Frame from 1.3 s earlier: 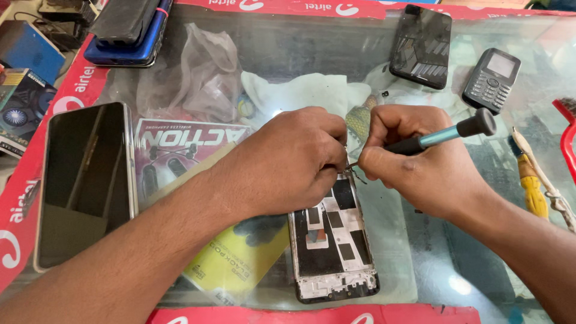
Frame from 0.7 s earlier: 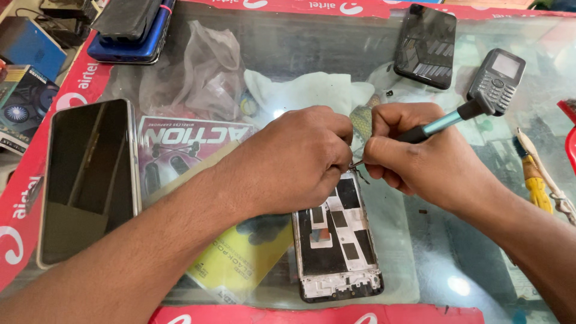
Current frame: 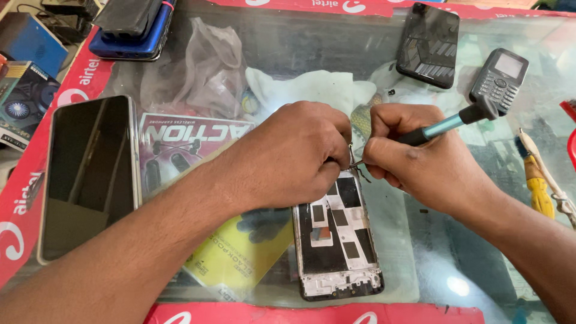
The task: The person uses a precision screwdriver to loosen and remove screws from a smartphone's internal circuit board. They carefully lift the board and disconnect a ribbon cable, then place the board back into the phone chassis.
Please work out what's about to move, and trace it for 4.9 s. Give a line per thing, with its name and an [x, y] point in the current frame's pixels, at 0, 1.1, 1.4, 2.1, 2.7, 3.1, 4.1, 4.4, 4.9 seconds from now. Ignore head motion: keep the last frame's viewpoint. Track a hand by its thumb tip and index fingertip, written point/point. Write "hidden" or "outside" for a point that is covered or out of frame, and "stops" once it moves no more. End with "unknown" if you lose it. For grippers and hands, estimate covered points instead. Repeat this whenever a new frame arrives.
black and teal precision screwdriver: [431, 131] [432, 133] [431, 142] [426, 123] [429, 141] [427, 134] [421, 137] [419, 140] [405, 152]
left hand: [327, 166]/[337, 170] [327, 166]/[338, 171] [325, 164]/[335, 169] [328, 167]/[335, 173] [331, 165]/[339, 175] [332, 168]/[341, 174] [333, 167]/[330, 176] [330, 168]/[331, 175] [318, 172]/[326, 175]
right hand: [367, 150]/[386, 159] [369, 150]/[382, 160] [369, 160]/[379, 164] [359, 145]/[384, 156] [366, 159]/[383, 167] [365, 156]/[385, 164] [359, 175]/[359, 157] [359, 182]/[360, 161] [353, 180]/[353, 163]

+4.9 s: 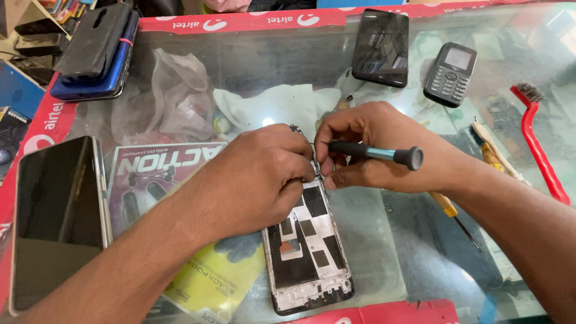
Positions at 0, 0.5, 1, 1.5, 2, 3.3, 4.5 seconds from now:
black and teal precision screwdriver: [373, 152] [367, 158] [364, 164] [373, 154] [378, 152] [391, 136] [381, 164]
left hand: [294, 182]/[303, 183] [292, 182]/[300, 184] [292, 183]/[301, 184] [297, 180]/[308, 182] [298, 170]/[307, 173] [296, 145]/[297, 130] [300, 167]/[297, 142]
right hand: [328, 185]/[326, 169] [326, 192]/[322, 166] [327, 199]/[321, 165] [333, 196]/[328, 164] [339, 195]/[334, 165] [341, 138]/[336, 131] [333, 185]/[340, 150]

